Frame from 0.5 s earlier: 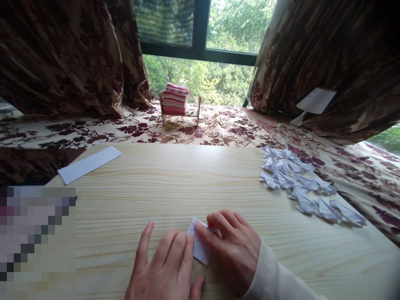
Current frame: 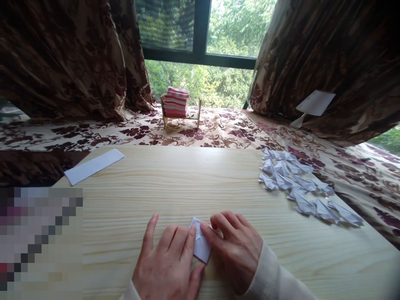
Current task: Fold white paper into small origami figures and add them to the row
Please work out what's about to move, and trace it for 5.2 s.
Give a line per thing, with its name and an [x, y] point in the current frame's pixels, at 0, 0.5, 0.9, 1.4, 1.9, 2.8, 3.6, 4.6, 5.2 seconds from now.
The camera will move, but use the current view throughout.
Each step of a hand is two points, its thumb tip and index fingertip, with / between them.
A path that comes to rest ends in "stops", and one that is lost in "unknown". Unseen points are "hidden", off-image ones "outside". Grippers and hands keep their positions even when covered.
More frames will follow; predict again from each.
small folded white paper: [199, 239] [195, 246] [197, 243] [199, 244] [195, 235] [194, 244] [198, 237] [209, 203] [206, 185]
left hand: [204, 256]/[201, 230] [195, 268]/[192, 236] [202, 258]/[196, 222] [200, 253]/[194, 219] [197, 244]/[195, 221] [190, 255]/[193, 234] [188, 242]/[190, 238] unknown
right hand: [208, 234]/[202, 229] [207, 242]/[197, 235] [206, 240]/[200, 237] [206, 237]/[202, 235] [200, 229]/[203, 237] [201, 228]/[204, 235] [202, 235]/[205, 226] [220, 191]/[214, 179] [206, 170]/[204, 185]

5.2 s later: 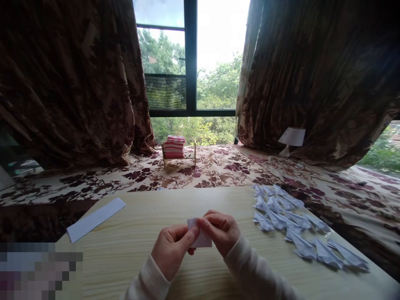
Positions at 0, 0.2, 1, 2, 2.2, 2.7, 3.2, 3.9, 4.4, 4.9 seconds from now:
small folded white paper: [199, 233] [197, 228] [187, 233] [186, 238] [186, 238] [185, 236] [183, 237] [190, 247] [184, 231] [183, 231]
left hand: [201, 229]/[199, 246] [197, 233]/[193, 252] [191, 234]/[191, 247] [192, 238]/[193, 248] [190, 238]/[192, 247] [188, 232]/[190, 246] [190, 230]/[191, 243] [198, 240]/[198, 250] [186, 226]/[188, 226] [186, 224]/[187, 225]
right hand: [198, 218]/[199, 233] [199, 214]/[199, 231] [196, 233]/[196, 231] [198, 235]/[192, 237] [197, 237]/[192, 241] [196, 238]/[189, 241] [198, 238]/[190, 239] [197, 234]/[198, 241] [193, 241]/[187, 226] [198, 238]/[187, 232]

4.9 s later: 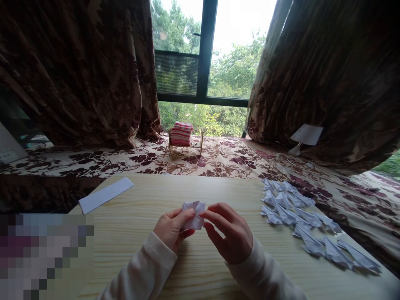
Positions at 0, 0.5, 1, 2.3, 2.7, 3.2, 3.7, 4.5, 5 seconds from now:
small folded white paper: [194, 215] [196, 216] [200, 220] [205, 232] [203, 229] [199, 219] stops
left hand: [197, 208]/[196, 209] [199, 211]/[199, 209] [206, 218]/[205, 215] [212, 228]/[214, 232] [209, 226]/[211, 226] [204, 216]/[203, 215] [207, 222]/[205, 218] [205, 222]/[203, 224] [204, 217]/[202, 218]
right hand: [209, 223]/[198, 216] [210, 219]/[202, 219] [212, 213]/[207, 215] [204, 215]/[207, 225] [207, 214]/[208, 224] [207, 221]/[206, 208] [209, 221]/[207, 213] [210, 220]/[204, 225] [208, 212]/[207, 219]

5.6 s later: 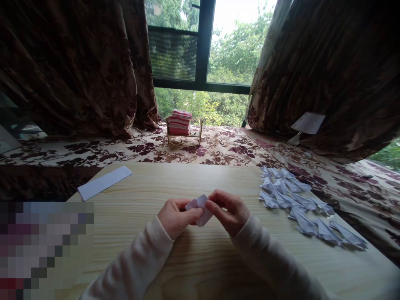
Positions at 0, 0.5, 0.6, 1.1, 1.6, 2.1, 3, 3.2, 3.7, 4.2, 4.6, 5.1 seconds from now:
small folded white paper: [200, 209] [203, 211] [204, 212] [195, 200] [197, 201] [193, 200] [199, 204] [200, 204] [199, 207] [199, 207] [204, 211] [202, 205]
left hand: [206, 209]/[207, 210] [206, 206]/[205, 213] [207, 210]/[205, 216] [200, 198]/[199, 199] [202, 200]/[200, 201] [199, 197]/[198, 199] [205, 202]/[205, 200] [208, 204]/[207, 202] [206, 205]/[206, 202] [206, 207]/[208, 204] [210, 209]/[211, 208] [205, 204]/[206, 207]
right hand: [206, 203]/[210, 210] [206, 202]/[211, 209] [205, 203]/[211, 210] [202, 205]/[204, 184] [200, 209]/[204, 185] [205, 204]/[199, 196] [208, 200]/[205, 202] [207, 199]/[206, 201] [208, 195]/[207, 200] [207, 196]/[209, 208] [205, 198]/[208, 206] [206, 194]/[207, 203]

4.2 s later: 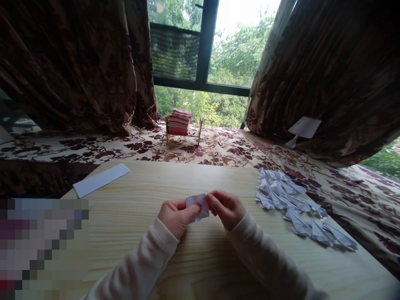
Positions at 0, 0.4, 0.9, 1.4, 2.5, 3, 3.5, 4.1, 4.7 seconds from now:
left hand: [205, 207]/[207, 204] [209, 208]/[210, 208] [204, 204]/[205, 207] [201, 203]/[202, 205] [200, 208]/[198, 215] [201, 206]/[199, 210] [200, 210]/[201, 212] [202, 212]/[202, 215] [197, 210]/[196, 214]
right hand: [206, 195]/[207, 207] [204, 198]/[206, 206] [205, 194]/[206, 203] [212, 191]/[206, 198] [207, 207]/[201, 213] [207, 206]/[200, 209] [204, 209]/[199, 212] [206, 206]/[203, 211] [203, 210]/[200, 213]

